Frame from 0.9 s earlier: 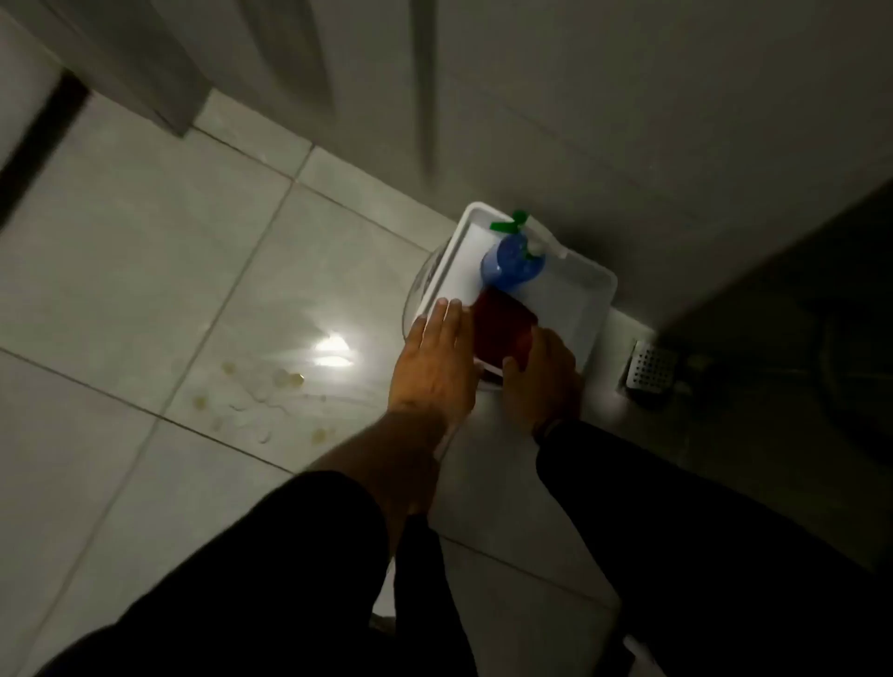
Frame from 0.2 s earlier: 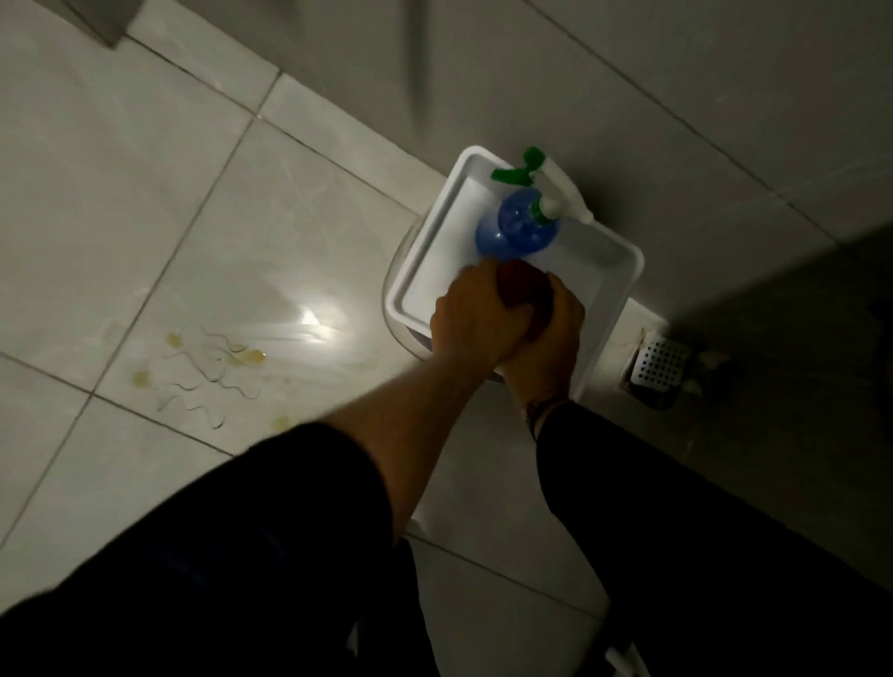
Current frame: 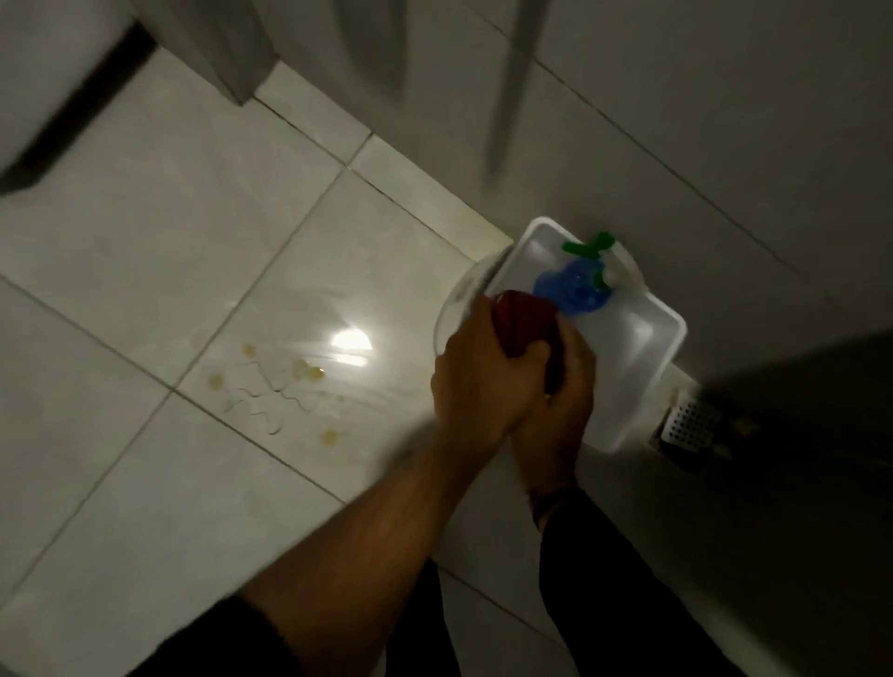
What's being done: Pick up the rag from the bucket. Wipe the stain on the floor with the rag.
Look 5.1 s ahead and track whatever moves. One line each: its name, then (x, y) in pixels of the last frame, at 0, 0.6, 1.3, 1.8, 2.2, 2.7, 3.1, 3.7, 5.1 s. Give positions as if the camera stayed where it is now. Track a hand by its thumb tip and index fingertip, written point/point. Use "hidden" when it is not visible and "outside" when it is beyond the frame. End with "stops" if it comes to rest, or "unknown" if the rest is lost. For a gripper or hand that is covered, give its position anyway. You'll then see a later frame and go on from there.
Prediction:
red rag: (526, 328) (249, 356) (245, 430) (272, 439) (327, 442) (311, 387) (292, 383) (240, 322) (304, 343)
left hand: (538, 336)/(504, 314) (193, 431)/(192, 438) (221, 458)/(177, 449) stops
right hand: (520, 355)/(530, 325) (241, 356)/(246, 324) (262, 442)/(238, 422) (278, 450)/(263, 424) (336, 451)/(322, 421) (322, 407)/(324, 369) (304, 398)/(293, 362) (254, 338)/(242, 304) (311, 354)/(316, 324)

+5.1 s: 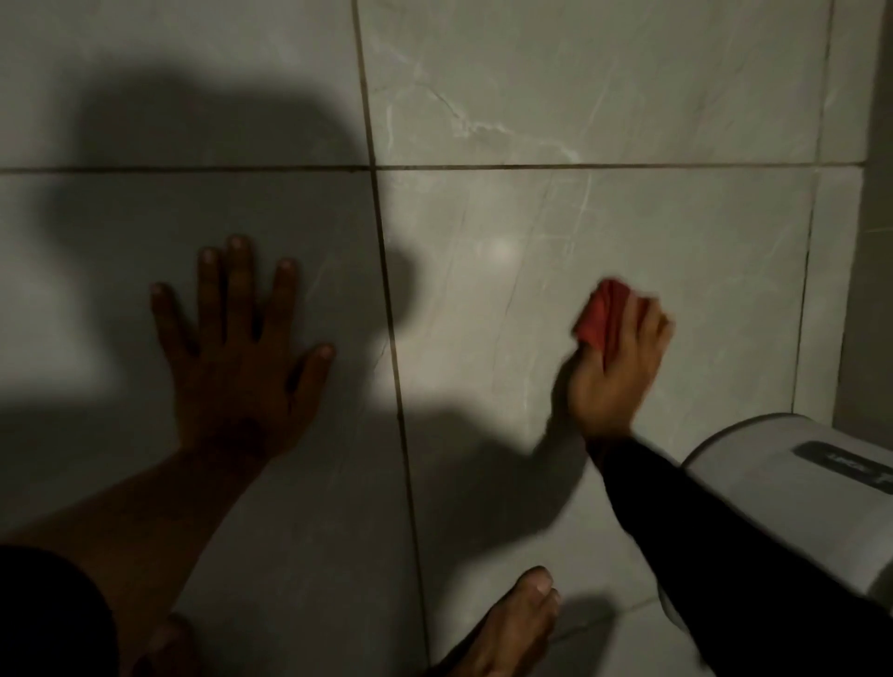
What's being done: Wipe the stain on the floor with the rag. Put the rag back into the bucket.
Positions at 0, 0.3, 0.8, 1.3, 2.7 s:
red rag: (611, 317) (427, 250) (550, 250) (491, 341) outside
left hand: (319, 343)/(272, 260) (317, 342)/(273, 260) (317, 341)/(273, 260) (323, 341)/(275, 257) outside
right hand: (600, 339)/(630, 302) (407, 312)/(421, 243) (527, 292)/(562, 232) (488, 387)/(493, 328) outside

